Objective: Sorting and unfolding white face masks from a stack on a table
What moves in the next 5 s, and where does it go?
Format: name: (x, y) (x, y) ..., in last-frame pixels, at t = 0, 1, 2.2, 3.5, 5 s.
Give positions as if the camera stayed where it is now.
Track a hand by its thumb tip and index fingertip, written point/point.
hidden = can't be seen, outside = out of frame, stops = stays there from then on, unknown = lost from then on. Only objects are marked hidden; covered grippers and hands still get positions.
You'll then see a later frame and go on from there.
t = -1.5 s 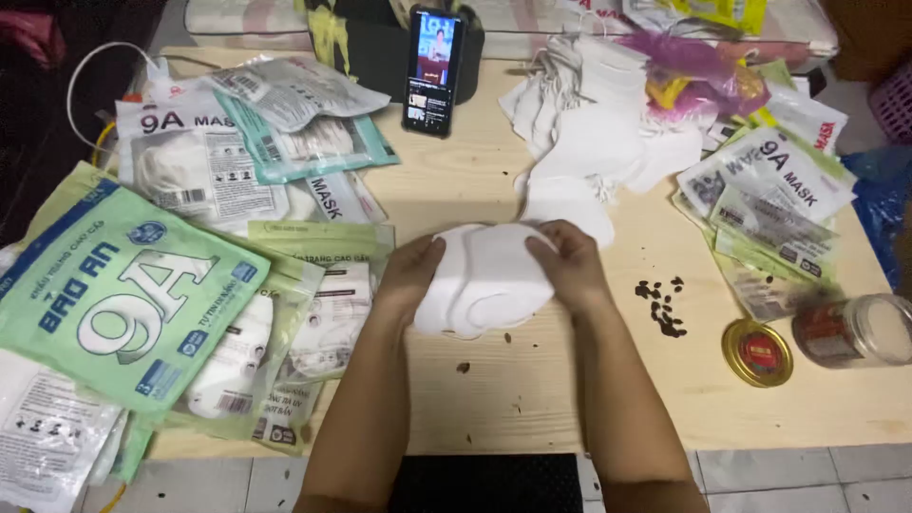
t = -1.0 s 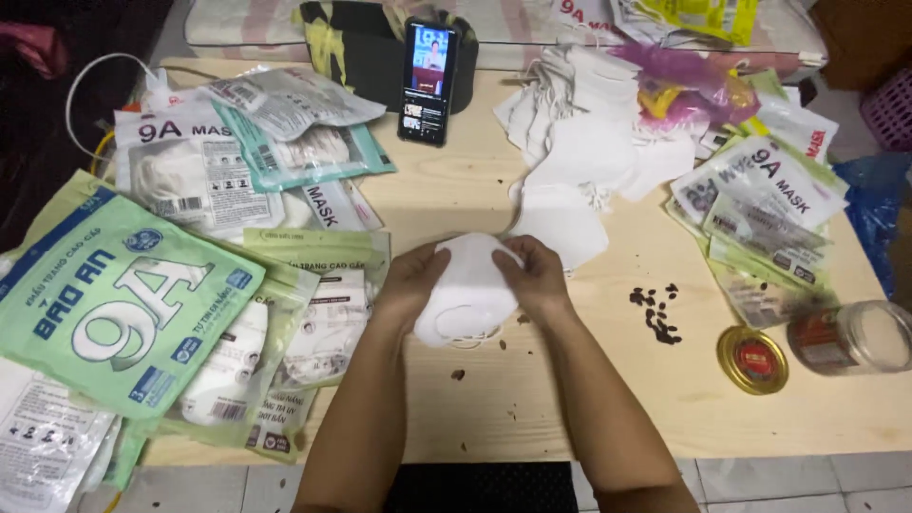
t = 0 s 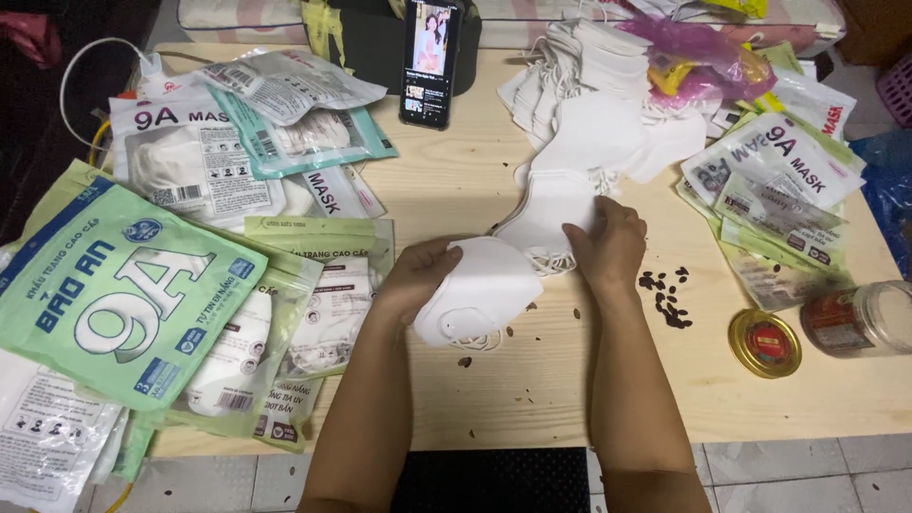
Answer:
white face mask: (550, 215) (480, 264) (476, 283) (471, 282) hidden
white face mask: hidden (557, 210) (557, 210) (541, 220) (477, 266)
left hand: (461, 248)/(470, 247) (440, 234)/(449, 235) (452, 240)/(458, 236) (450, 238)/(451, 236) (439, 233)/(450, 230)
right hand: (569, 228)/(601, 202) (510, 248)/(510, 223) (564, 228)/(603, 195) (577, 219)/(585, 208) (515, 243)/(519, 217)

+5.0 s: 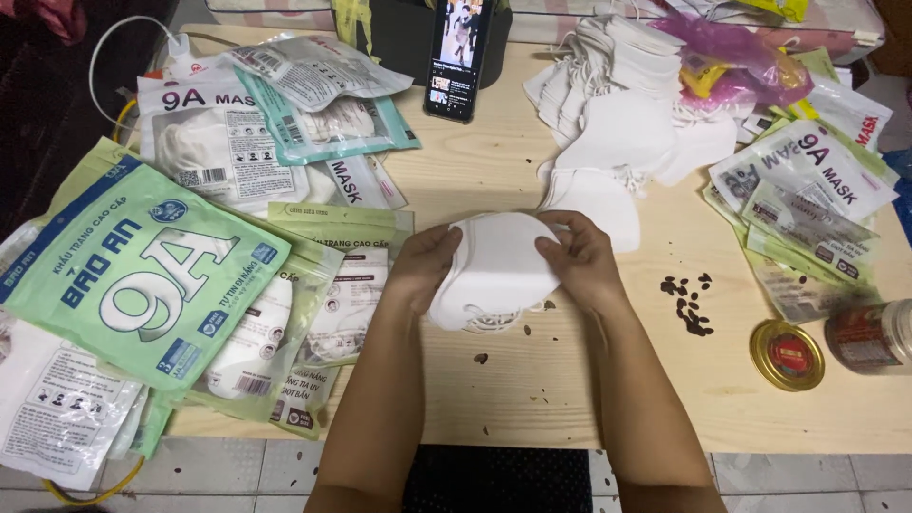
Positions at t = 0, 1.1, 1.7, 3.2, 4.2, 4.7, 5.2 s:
stack of white face masks: (490, 272) (493, 281) stops
white face mask: (504, 264) (496, 278) stops
white face mask: (594, 205) (594, 205) (594, 205) (594, 205) (594, 205) (594, 205) (571, 220)
left hand: (461, 228)/(470, 224) (472, 239)/(475, 235) (478, 239)/(486, 239) (481, 251)/(491, 234) (483, 241)/(487, 237) stops
right hand: (537, 241)/(542, 215) (510, 502)/(497, 485) (591, 237)/(634, 199) (685, 303)/(683, 287) outside (591, 230)/(638, 198) (610, 214)/(618, 207)

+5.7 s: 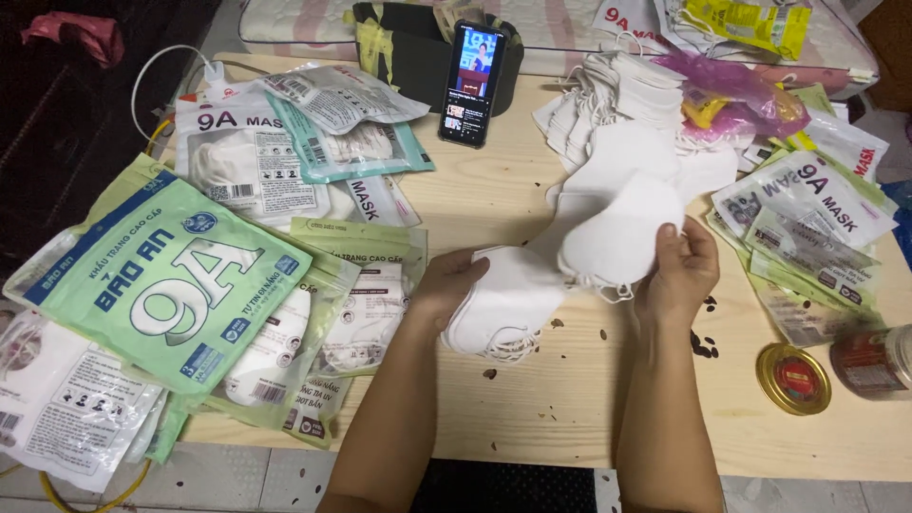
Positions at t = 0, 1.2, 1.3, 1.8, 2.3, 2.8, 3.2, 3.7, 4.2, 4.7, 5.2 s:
white face mask: (621, 234) (510, 305) (510, 304) (505, 303) hidden hidden hidden hidden hidden hidden hidden
white face mask: hidden (576, 242) (577, 241) (594, 234) (510, 304) (505, 303) hidden hidden hidden hidden hidden
white face mask: hidden hidden hidden hidden (572, 242) (597, 256) (517, 298) (512, 300) stops
right hand: (671, 225)/(685, 222) (596, 250)/(622, 238) (599, 249)/(622, 239) (639, 228)/(661, 222) (614, 238)/(620, 221) (641, 238)/(644, 234) (544, 262)/(542, 257) (599, 239)/(603, 233) (595, 254)/(634, 226) (597, 258)/(638, 227) (610, 247)/(630, 225)

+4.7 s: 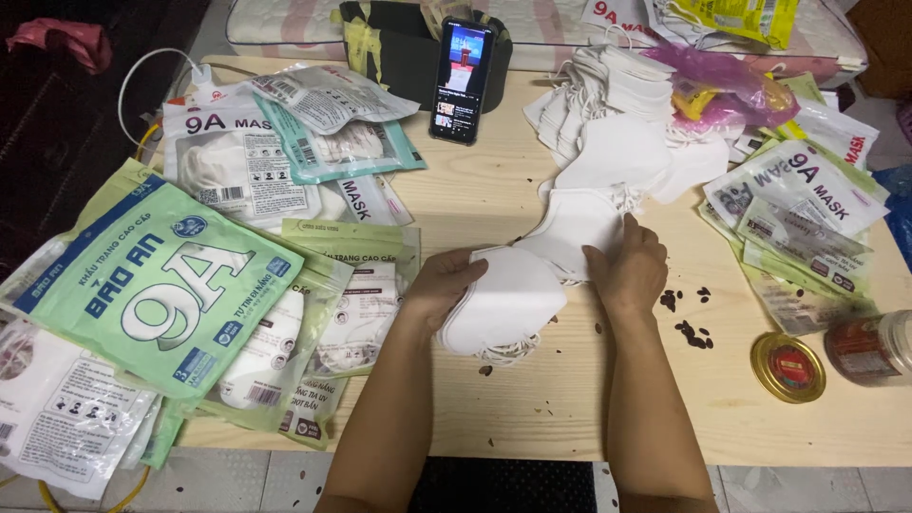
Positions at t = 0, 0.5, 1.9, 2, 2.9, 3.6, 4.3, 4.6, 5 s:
white face mask: (571, 231) (568, 232) (502, 295) (502, 296) (507, 298) hidden hidden hidden hidden
white face mask: hidden hidden (572, 229) (572, 229) (566, 236) (528, 291) (508, 300) stops
right hand: (590, 252)/(629, 220) (602, 241)/(621, 218) (596, 251)/(625, 218) (597, 252)/(626, 217) (591, 246)/(607, 234) (555, 255)/(557, 248) (596, 231)/(606, 219) (590, 249)/(630, 215) (605, 239)/(618, 230)

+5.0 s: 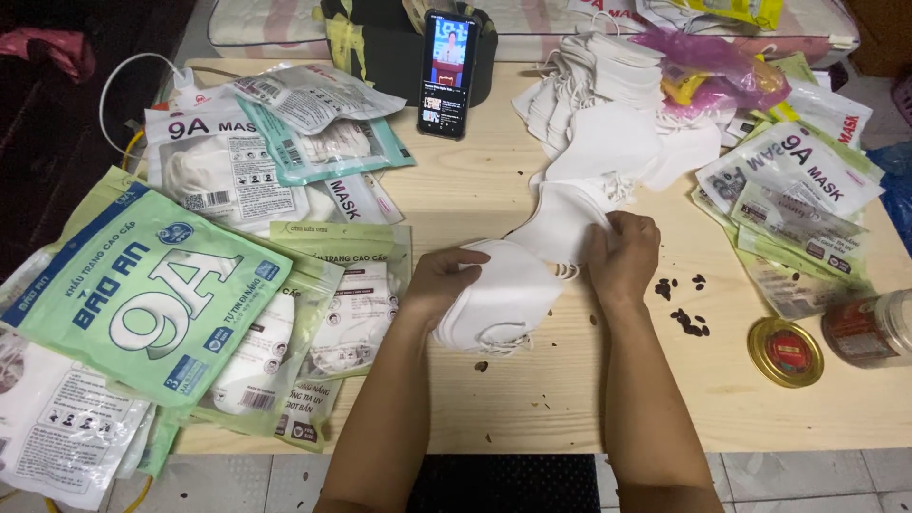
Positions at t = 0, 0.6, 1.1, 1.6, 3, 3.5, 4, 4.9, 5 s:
white face mask: (561, 222) (562, 222) (561, 221) (558, 223) (498, 285) stops
white face mask: hidden hidden hidden hidden (567, 220) (567, 220) (565, 220) (603, 199) (600, 204)
left hand: (481, 271)/(486, 255) (482, 272)/(487, 256) (481, 270)/(486, 256) (481, 271)/(485, 256) (474, 251)/(472, 245) (477, 254)/(481, 254) stops
right hand: (597, 230)/(610, 220) (590, 236)/(613, 211) (588, 238)/(611, 211) (604, 220)/(612, 217) (584, 239)/(621, 204) (592, 237)/(615, 207) (588, 238)/(614, 207) (656, 213)/(663, 210) (652, 211)/(661, 206)

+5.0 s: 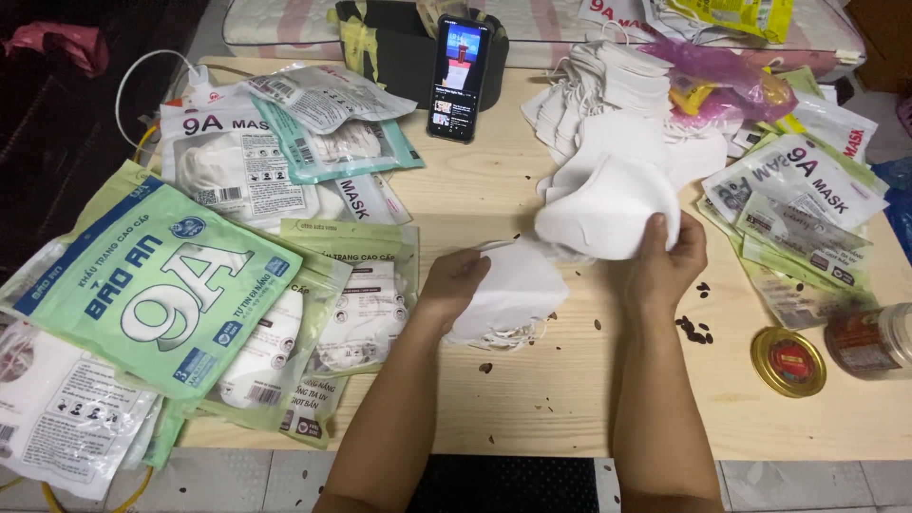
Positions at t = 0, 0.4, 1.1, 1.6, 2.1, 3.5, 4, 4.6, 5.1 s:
white face mask: (607, 209) (576, 228) (575, 245) (524, 288) (519, 294) (516, 293) (515, 295) hidden hidden
white face mask: hidden hidden hidden (582, 219) (582, 219) (582, 219) (579, 225) (529, 291) (519, 300)
right hand: (659, 217)/(668, 213) (604, 236)/(628, 213) (631, 224)/(640, 222) (553, 253)/(562, 246) (545, 260)/(550, 254) (587, 246)/(616, 221) (624, 221)/(631, 218) (549, 255)/(553, 246) (533, 269)/(537, 263)

